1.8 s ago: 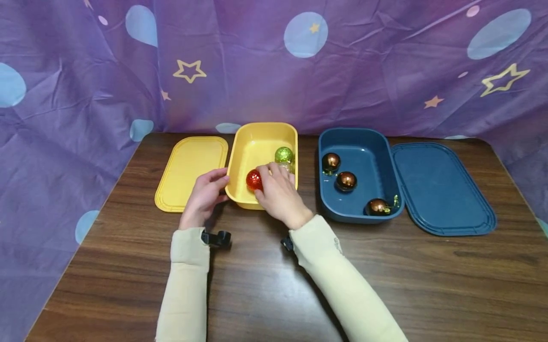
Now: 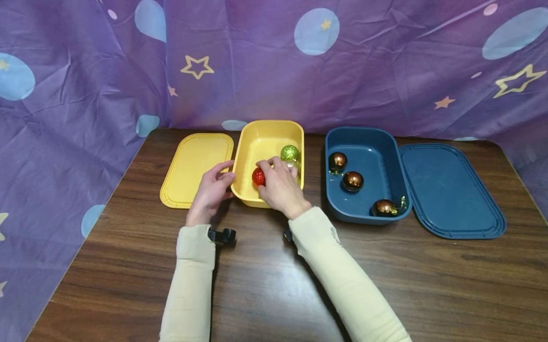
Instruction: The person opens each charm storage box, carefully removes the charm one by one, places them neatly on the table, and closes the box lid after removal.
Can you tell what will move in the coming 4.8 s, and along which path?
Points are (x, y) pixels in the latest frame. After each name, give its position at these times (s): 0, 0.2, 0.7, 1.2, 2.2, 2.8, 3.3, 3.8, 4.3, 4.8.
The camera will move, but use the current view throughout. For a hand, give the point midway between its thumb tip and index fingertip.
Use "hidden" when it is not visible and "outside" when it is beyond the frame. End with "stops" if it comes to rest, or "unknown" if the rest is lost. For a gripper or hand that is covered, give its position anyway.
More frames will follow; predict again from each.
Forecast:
red ball ornament: (260, 177) (260, 176) (259, 174) (259, 171) (267, 166) (267, 171) (263, 183) (259, 196) (249, 212) (245, 225)
right hand: (267, 175) (267, 174) (266, 173) (265, 172) (276, 169) (274, 173) (274, 186) (268, 199) (261, 215) (257, 226)

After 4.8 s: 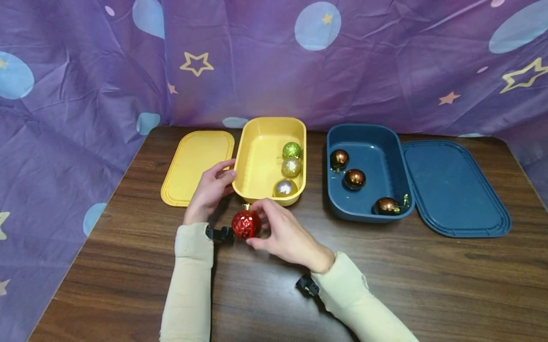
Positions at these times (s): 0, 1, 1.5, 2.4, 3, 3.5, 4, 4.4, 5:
red ball ornament: (246, 224) (252, 229) (253, 229) (251, 226) (240, 212) stops
right hand: (257, 225) (262, 228) (262, 229) (261, 225) (263, 223) (266, 221) (272, 210) (283, 188) (287, 182)

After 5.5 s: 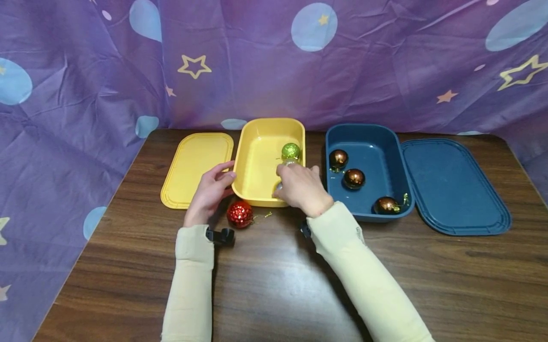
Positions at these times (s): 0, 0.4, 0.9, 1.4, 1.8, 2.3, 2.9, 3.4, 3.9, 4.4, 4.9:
shiny silver ball ornament: (282, 190) (280, 189) (282, 185) (282, 182) (285, 184) (288, 188) (286, 200) (286, 208) (287, 216) (289, 220) (289, 222)
right hand: (285, 189) (284, 190) (282, 181) (284, 179) (287, 181) (292, 187) (294, 202) (295, 209) (296, 215) (295, 219) (296, 221)

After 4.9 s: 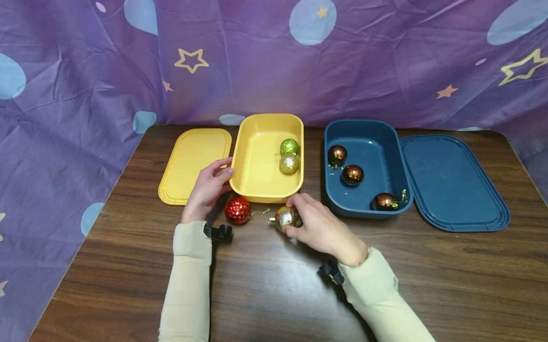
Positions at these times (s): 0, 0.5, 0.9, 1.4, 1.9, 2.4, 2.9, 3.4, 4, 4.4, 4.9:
right hand: (293, 217) (291, 216) (293, 214) (292, 213) (293, 212) (300, 206) (299, 186) (294, 175) (288, 170) stops

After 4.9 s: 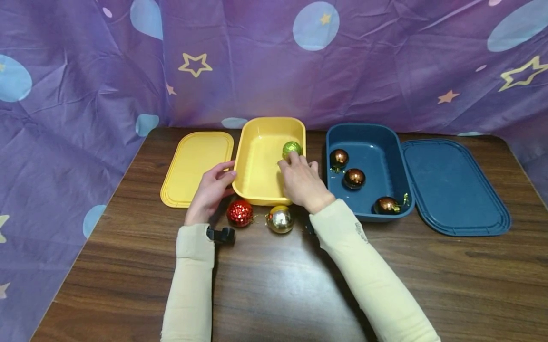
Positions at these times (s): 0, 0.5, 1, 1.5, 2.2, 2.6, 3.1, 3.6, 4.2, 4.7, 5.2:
gold glitter ball ornament: hidden (285, 176) (285, 177) (285, 176) (285, 173) (287, 172) (293, 174) (297, 178) (306, 186) (317, 195) (323, 206)
right hand: (291, 174) (290, 178) (289, 175) (288, 174) (290, 173) (292, 171) (299, 175) (306, 181) (315, 188) (324, 197) (331, 209)

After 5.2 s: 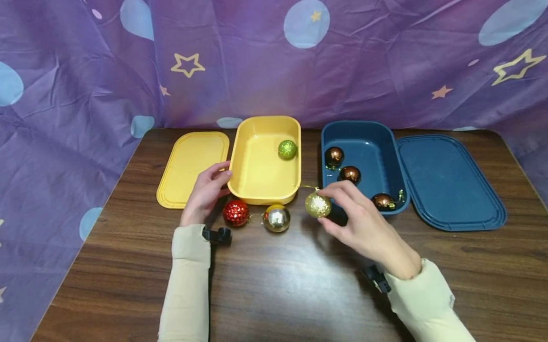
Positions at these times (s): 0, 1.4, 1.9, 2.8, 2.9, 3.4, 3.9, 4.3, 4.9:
gold glitter ball ornament: (318, 204) (321, 231) (325, 232) (325, 230) (324, 229) (324, 226) stops
right hand: (326, 207) (330, 229) (335, 230) (335, 230) (334, 229) (334, 228) (335, 229) (335, 229) (342, 221)

